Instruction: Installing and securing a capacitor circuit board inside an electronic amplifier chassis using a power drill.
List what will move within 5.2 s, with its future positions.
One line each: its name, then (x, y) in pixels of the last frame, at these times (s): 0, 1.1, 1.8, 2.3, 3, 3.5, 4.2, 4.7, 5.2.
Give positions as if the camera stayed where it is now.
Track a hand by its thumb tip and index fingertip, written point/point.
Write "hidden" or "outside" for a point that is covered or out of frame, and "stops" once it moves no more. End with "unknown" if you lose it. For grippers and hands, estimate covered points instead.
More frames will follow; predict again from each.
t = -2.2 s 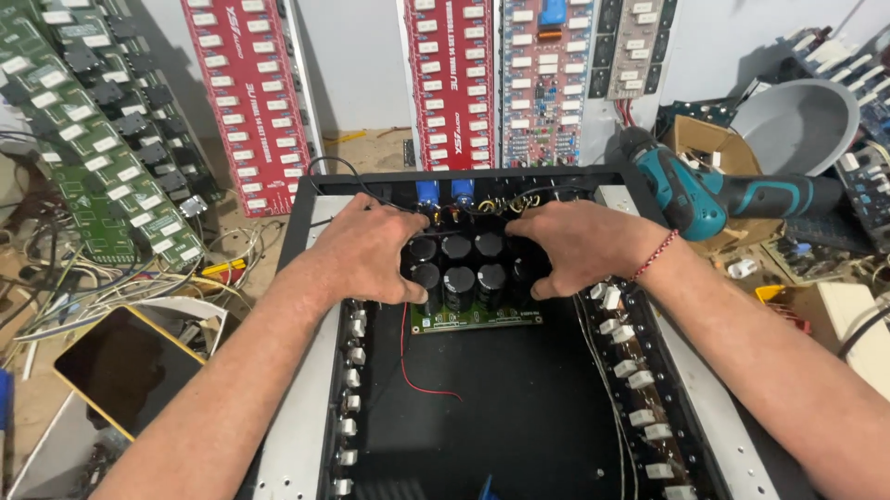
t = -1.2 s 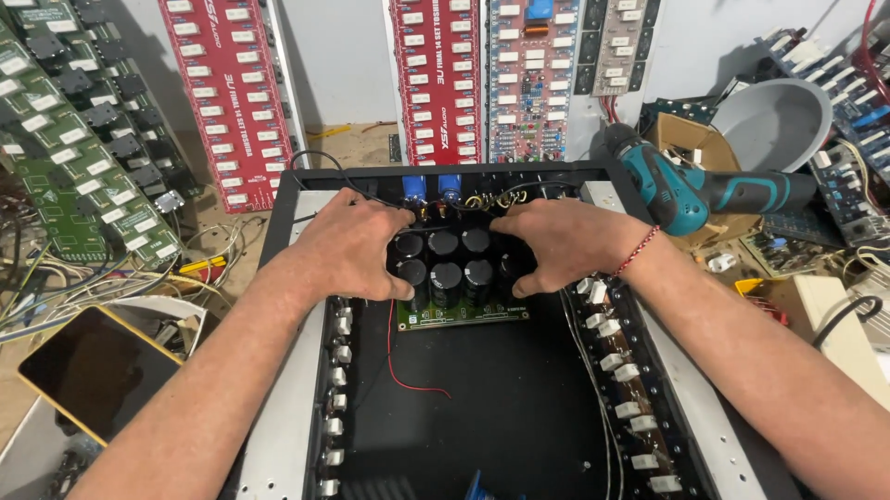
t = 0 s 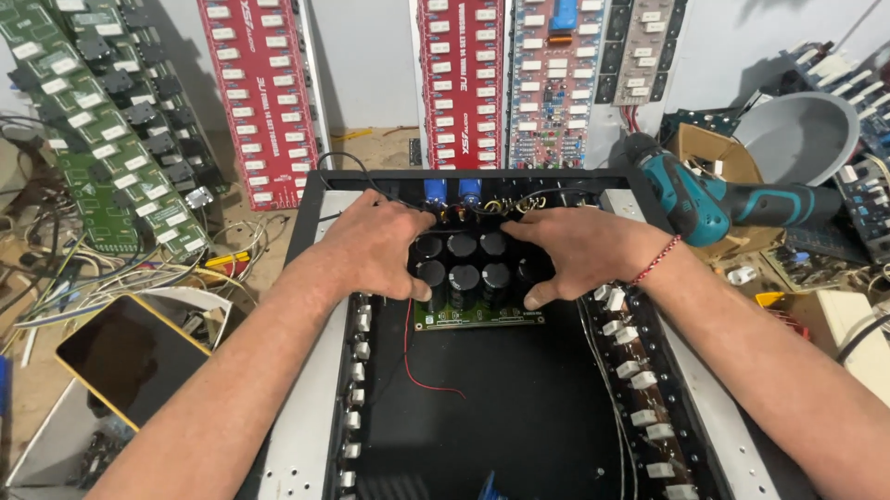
left hand: (423, 298)/(424, 240) (394, 218)/(409, 179) (401, 223)/(410, 190) (432, 290)/(429, 242) (423, 293)/(427, 240) (422, 291)/(428, 238) (420, 293)/(428, 237) (404, 235)/(425, 213) (409, 256)/(419, 240)
right hand: (527, 302)/(509, 230) (562, 176)/(557, 150) (557, 186)/(555, 163) (513, 279)/(513, 230) (527, 292)/(521, 242) (527, 291)/(519, 239) (527, 292)/(519, 239) (528, 213)/(526, 202) (533, 214)/(529, 211)

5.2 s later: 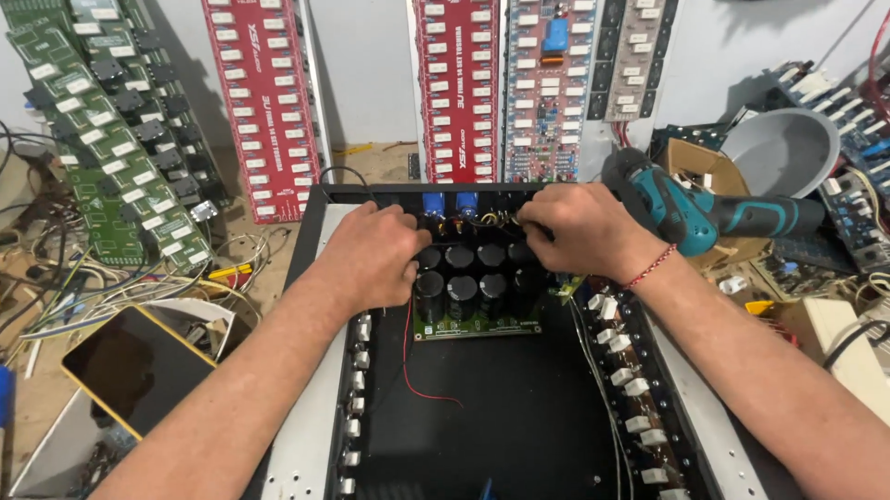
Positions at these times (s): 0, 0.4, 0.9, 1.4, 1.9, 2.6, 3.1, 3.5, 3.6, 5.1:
left hand: (408, 265)/(418, 249) (431, 286)/(434, 261) (426, 281)/(430, 258) (382, 274)/(393, 244) outside/(338, 494) outside/(324, 489) outside/(329, 469) (420, 328)/(421, 282) (429, 314)/(431, 262) (427, 306)/(432, 258)
right hand: (528, 224)/(524, 221) (526, 239)/(520, 232) (528, 242)/(526, 237) (673, 280)/(656, 263) outside/(730, 456) outside/(751, 478) outside/(757, 466) (572, 313)/(570, 269) (542, 299)/(545, 261) (520, 304)/(513, 240)

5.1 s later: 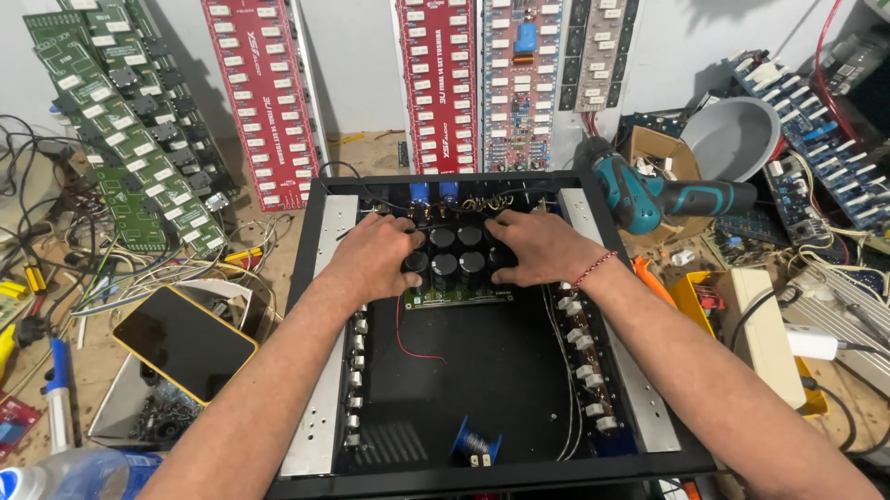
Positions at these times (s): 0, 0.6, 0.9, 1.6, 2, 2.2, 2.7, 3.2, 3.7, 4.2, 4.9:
left hand: (416, 283)/(420, 242) (424, 207)/(429, 212) (424, 272)/(420, 242) (418, 287)/(408, 224) (424, 279)/(404, 230) (422, 279)/(405, 228) (422, 280)/(406, 225) (419, 283)/(405, 233) (416, 288)/(405, 231) stops
right hand: (493, 280)/(489, 226) (493, 282)/(491, 226) (497, 287)/(487, 223) (502, 280)/(490, 220) (502, 272)/(497, 207) (501, 272)/(497, 206) (501, 273)/(498, 209) (500, 275)/(493, 211) (497, 281)/(488, 220) stops

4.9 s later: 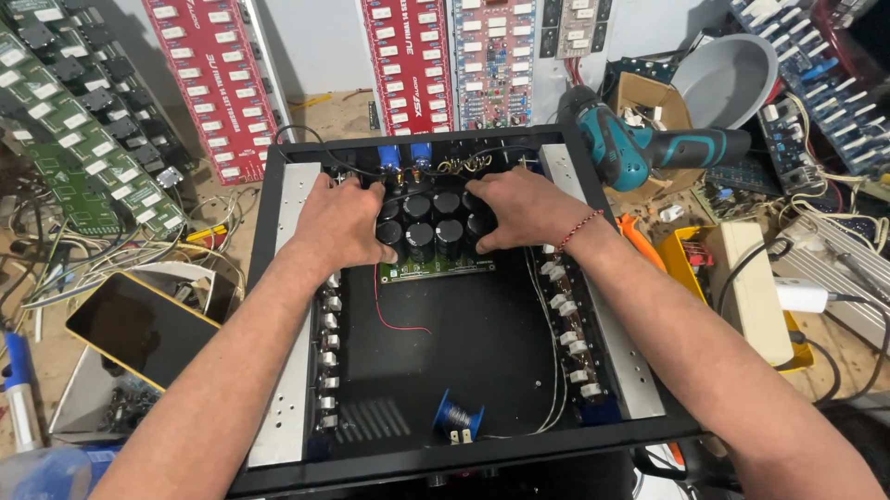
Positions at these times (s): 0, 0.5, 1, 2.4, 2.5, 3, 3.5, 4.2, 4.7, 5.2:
left hand: (388, 260)/(379, 205) (389, 263)/(379, 204) (382, 258)/(379, 198) (386, 261)/(383, 196) (386, 261)/(383, 196) (386, 261)/(383, 195) (385, 259)/(383, 193) (382, 257)/(382, 201) (363, 242)/(362, 179) (292, 443)/(276, 353)
right hand: (481, 251)/(468, 187) (476, 252)/(469, 183) (489, 198)/(480, 175) (478, 244)/(475, 197) (479, 244)/(475, 196) (480, 244)/(476, 197) (479, 245)/(476, 196) (478, 244)/(473, 193) (492, 165)/(484, 158) (535, 128)/(517, 126)

